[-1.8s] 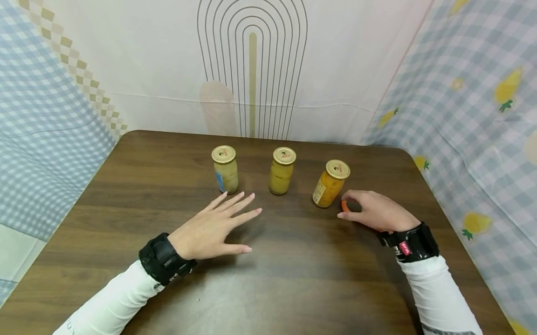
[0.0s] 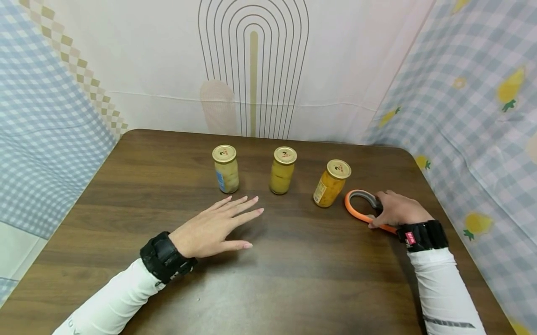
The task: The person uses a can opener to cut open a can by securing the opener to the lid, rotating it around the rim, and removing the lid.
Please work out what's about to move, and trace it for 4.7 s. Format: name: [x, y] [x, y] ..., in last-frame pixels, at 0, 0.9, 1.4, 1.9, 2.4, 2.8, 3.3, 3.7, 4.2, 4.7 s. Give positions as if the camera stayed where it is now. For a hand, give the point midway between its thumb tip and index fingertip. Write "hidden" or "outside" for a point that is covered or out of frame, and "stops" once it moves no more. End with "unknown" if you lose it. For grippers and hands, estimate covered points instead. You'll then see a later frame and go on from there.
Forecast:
orange and gray jar opener: [374, 212] [373, 203] [372, 196] [376, 190] [377, 184] [378, 184] [377, 182] [380, 178] [379, 176] [377, 172]
right hand: [373, 211] [374, 206] [374, 199] [376, 194] [378, 184] [380, 185] [378, 185] [384, 182] stops

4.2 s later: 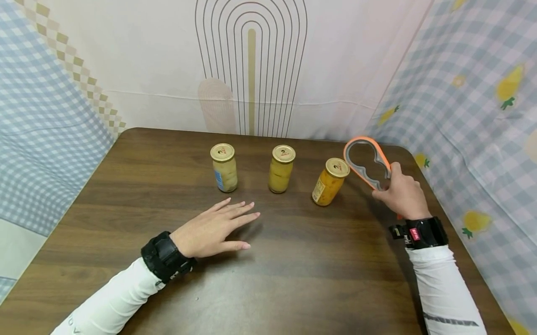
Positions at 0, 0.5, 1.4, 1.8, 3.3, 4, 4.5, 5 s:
orange and gray jar opener: [378, 174] [376, 171] [379, 161] [379, 165] [362, 175] [360, 176] [358, 177] [354, 179]
right hand: [383, 184] [382, 181] [386, 174] [383, 169] [374, 172] [372, 172] stops

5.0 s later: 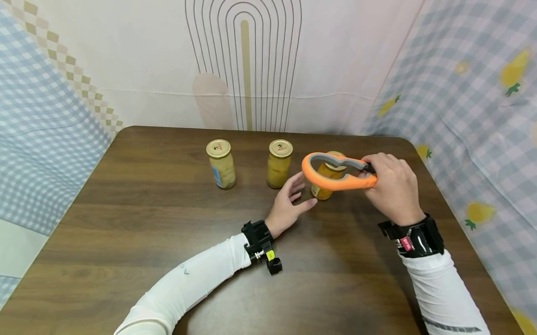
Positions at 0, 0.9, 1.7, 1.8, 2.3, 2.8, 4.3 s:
glass jar of orange fruit with gold lid: [327, 177] [328, 176] [330, 174] [330, 174] [329, 175] [328, 177] [319, 185]
left hand: [311, 185] [323, 179] [337, 170] [340, 171] [341, 176] [342, 177] [329, 190]

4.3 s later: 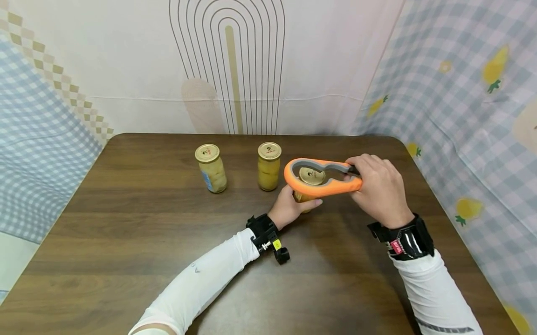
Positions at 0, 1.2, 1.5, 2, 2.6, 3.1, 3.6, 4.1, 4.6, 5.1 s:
orange and gray jar opener: [335, 178] [332, 180] [329, 182] [326, 185] [310, 196] [300, 205] [291, 207] [286, 209] stops
glass jar of orange fruit with gold lid: [308, 186] [298, 196] [295, 201] [290, 205] [280, 219] stops
left hand: [319, 190] [308, 202] [305, 205] [300, 211] [292, 225] [294, 223] [296, 220] stops
right hand: [351, 169] [347, 171] [345, 172] [342, 175] [327, 184] [315, 191] [307, 192] [302, 191] [300, 192] [302, 196]

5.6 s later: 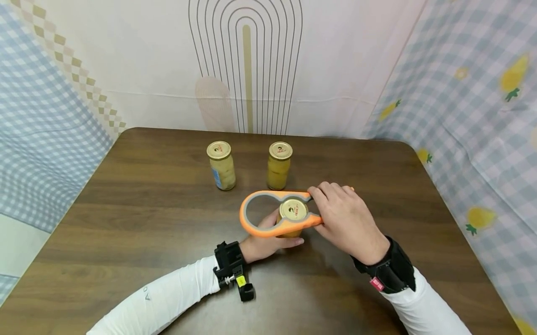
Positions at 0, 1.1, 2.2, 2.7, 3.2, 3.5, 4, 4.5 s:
right hand: [317, 203] [316, 210] [320, 207] [319, 206] [320, 204] [320, 200] [320, 196] [319, 193]

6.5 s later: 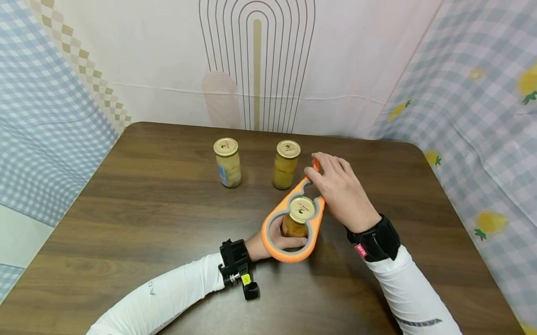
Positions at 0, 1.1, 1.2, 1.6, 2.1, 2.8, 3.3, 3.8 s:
right hand: [315, 177] [309, 174] [308, 174] [306, 173] [303, 173] [299, 172] stops

